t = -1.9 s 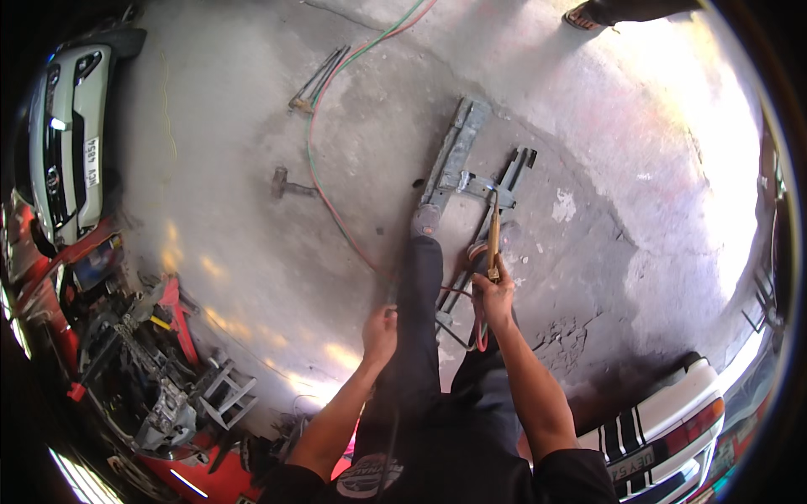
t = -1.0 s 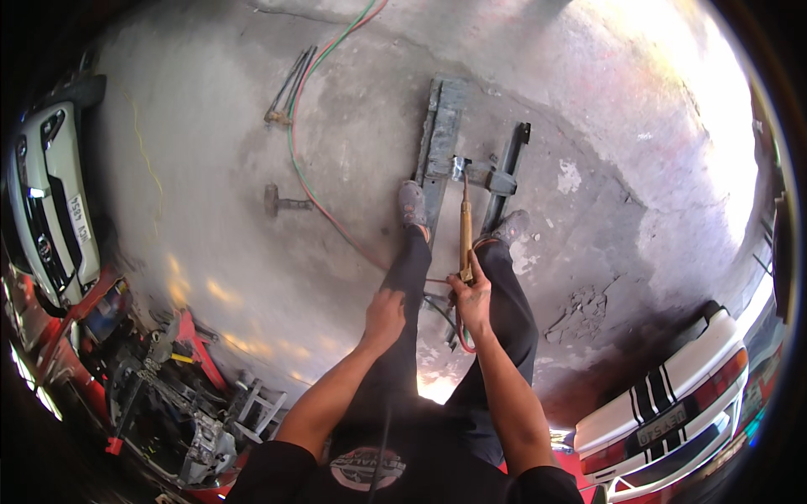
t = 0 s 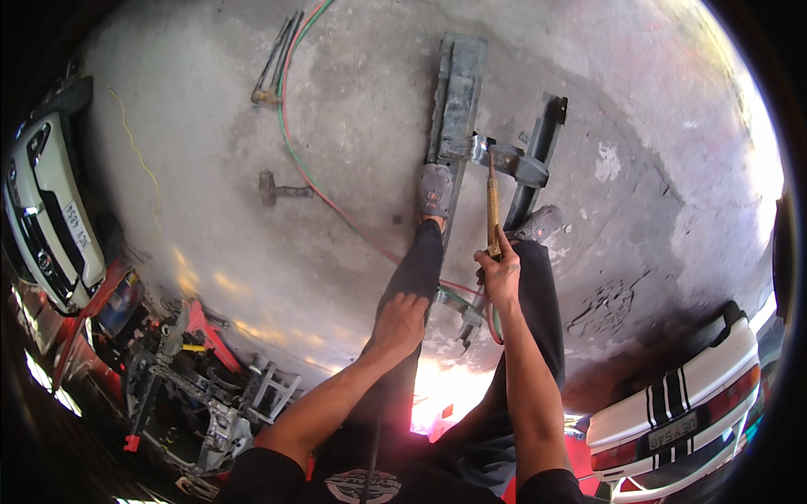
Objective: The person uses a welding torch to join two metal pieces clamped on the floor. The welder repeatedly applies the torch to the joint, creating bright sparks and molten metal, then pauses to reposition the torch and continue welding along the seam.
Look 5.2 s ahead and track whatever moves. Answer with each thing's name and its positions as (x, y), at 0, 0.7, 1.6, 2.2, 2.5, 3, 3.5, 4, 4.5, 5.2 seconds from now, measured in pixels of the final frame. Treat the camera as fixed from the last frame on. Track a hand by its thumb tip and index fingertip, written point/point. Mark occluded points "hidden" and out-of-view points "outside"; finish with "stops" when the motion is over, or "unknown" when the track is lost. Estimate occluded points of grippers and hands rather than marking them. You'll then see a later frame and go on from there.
brass gas welding torch: (493, 212) (493, 192) (494, 193) (491, 193) (492, 194) (492, 194) (503, 187) (504, 203) (504, 194) (503, 209)
small red lighter: hidden (472, 239) (475, 241) (473, 239) (473, 241) (470, 245) (487, 237) (486, 251) (481, 249) (475, 247)
left hand: (419, 316)/(423, 307) (482, 228)/(490, 231) (484, 231)/(491, 238) (482, 228)/(488, 238) (483, 231)/(488, 241) (481, 236)/(488, 241) (498, 230)/(499, 236) (497, 247)/(502, 250) (495, 233)/(493, 238) (487, 244)/(490, 249)
right hand: (479, 256)/(497, 228) (488, 230)/(502, 210) (493, 221)/(504, 211) (493, 222)/(503, 211) (494, 225)/(501, 213) (492, 228)/(503, 215) (506, 222)/(514, 206) (509, 235)/(512, 222) (504, 227)/(510, 216) (499, 237)/(507, 228)

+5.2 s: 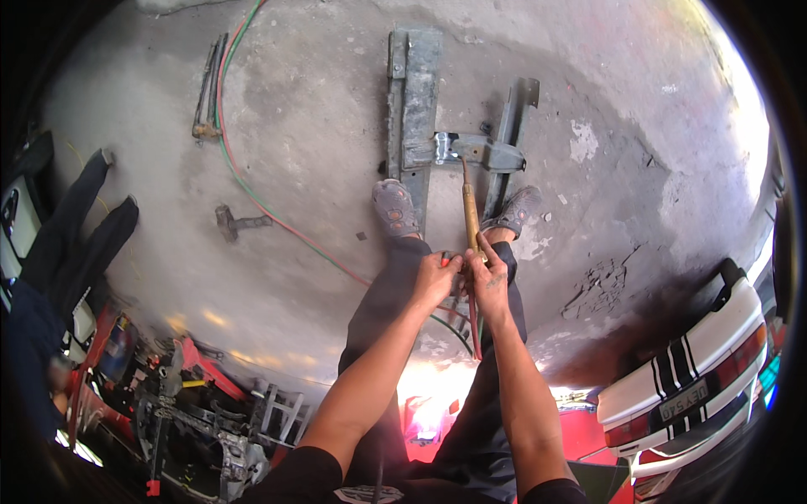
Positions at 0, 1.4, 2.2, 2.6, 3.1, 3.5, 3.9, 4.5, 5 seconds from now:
brass gas welding torch: (472, 215) (457, 207) (456, 203) (458, 202) (461, 201) (461, 201) (470, 195) (482, 207) (473, 203)
small red lighter: (445, 261) hidden (435, 260) (436, 259) (438, 259) (438, 258) (453, 251) (458, 264) (450, 244)
left hand: (459, 257)/(463, 260) (453, 249)/(460, 256) (449, 248)/(452, 262) (450, 246)/(454, 260) (453, 245)/(454, 257) (454, 244)/(454, 255) (468, 244)/(472, 249) (472, 255)/(473, 261) (466, 237)/(463, 248)

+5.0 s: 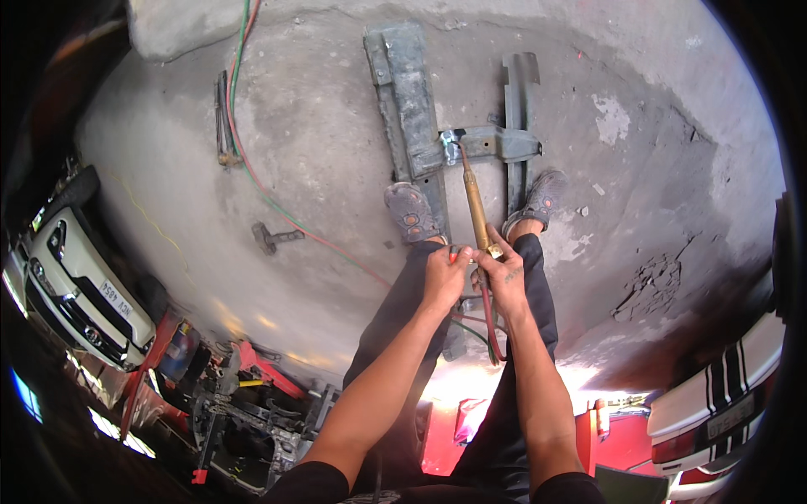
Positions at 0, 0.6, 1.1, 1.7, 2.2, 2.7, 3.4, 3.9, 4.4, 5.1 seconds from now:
small red lighter: (453, 256) (452, 259) (453, 255) (456, 252) (455, 251) (460, 252) (461, 250) (463, 243) (446, 238) (419, 306)
left hand: (469, 247)/(469, 258) (470, 252)/(466, 261) (468, 251)/(463, 264) (470, 253)/(460, 264) (468, 251)/(458, 264) (468, 254)/(454, 261) (469, 253)/(455, 259) (466, 246)/(455, 251) (459, 234)/(455, 239) (442, 293)/(451, 291)
right hand: (475, 254)/(488, 230) (475, 258)/(488, 235) (480, 251)/(484, 237) (483, 248)/(484, 236) (481, 246)/(483, 234) (481, 249)/(483, 237) (480, 248)/(482, 235) (483, 249)/(485, 237) (490, 238)/(488, 225) (487, 240)/(486, 225)

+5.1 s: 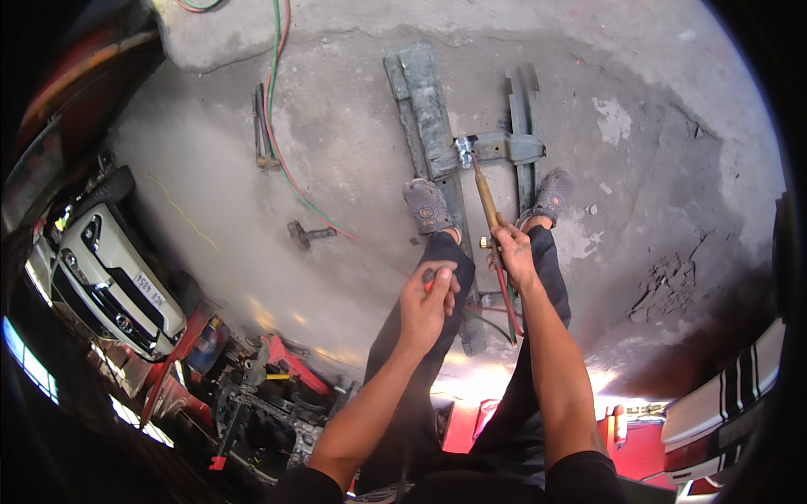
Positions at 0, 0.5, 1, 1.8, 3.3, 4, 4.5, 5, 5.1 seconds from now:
brass gas welding torch: (488, 203) (482, 208) (485, 214) (484, 221) stops
small red lighter: (429, 282) (446, 239) (452, 248) (461, 261) stops
left hand: (448, 270)/(456, 270) (460, 229)/(468, 236) (465, 242)/(471, 248) (475, 258)/(477, 263) (475, 262)/(477, 264) stops
right hand: (494, 232)/(495, 221) (489, 242)/(493, 232) (492, 247)/(494, 237) (489, 256)/(491, 245) stops

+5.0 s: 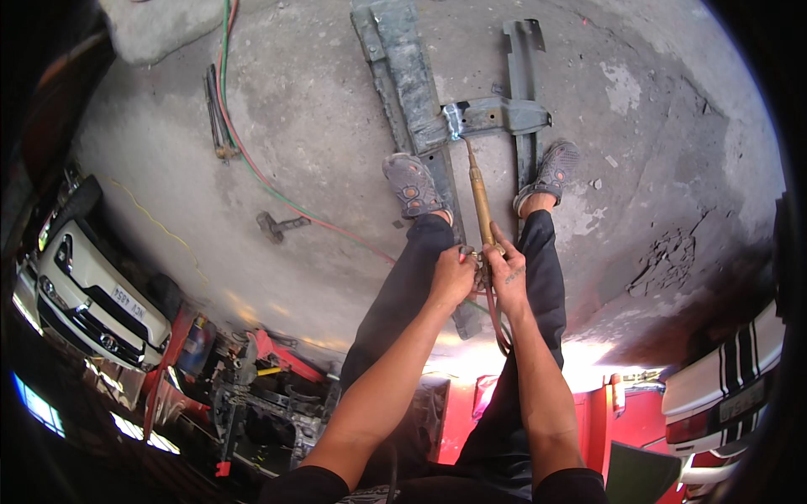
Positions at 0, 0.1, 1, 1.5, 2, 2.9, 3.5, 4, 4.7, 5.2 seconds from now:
brass gas welding torch: (482, 203) (481, 202) (481, 195) (480, 190) (480, 186) (479, 181) stops
small red lighter: (462, 257) (460, 256) (460, 250) (458, 248) (460, 245) stops
left hand: (474, 257)/(477, 255) (474, 256)/(477, 254) (473, 249)/(478, 249) (472, 245)/(478, 244) (475, 241)/(479, 241) (473, 239)/(477, 237) (470, 237)/(476, 235) stops
right hand: (488, 248)/(492, 230) (487, 248)/(492, 229) (487, 239)/(493, 220) (486, 236)/(492, 216) (487, 231)/(493, 211) stops

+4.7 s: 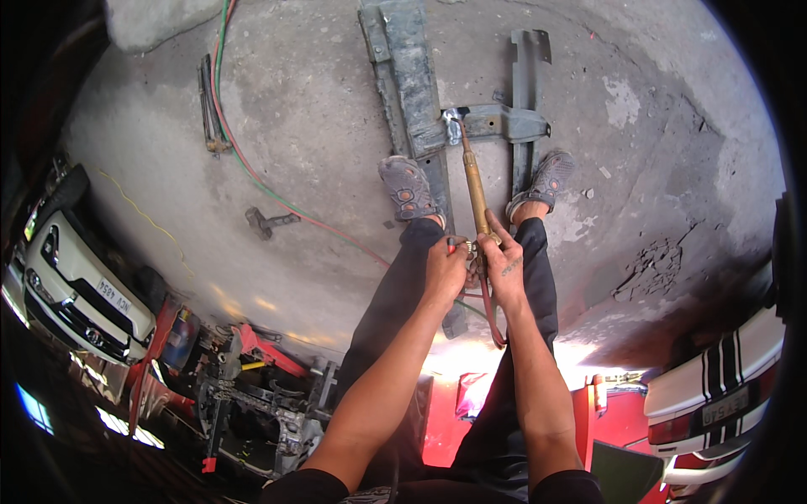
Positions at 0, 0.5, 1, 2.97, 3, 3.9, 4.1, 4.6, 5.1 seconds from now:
brass gas welding torch: (475, 188) (474, 188) (474, 184) (476, 189) (476, 190) (475, 194) (477, 194) (475, 200) (476, 205)
left hand: (466, 245)/(471, 245) (463, 243)/(466, 241) (457, 238)/(461, 235) stops

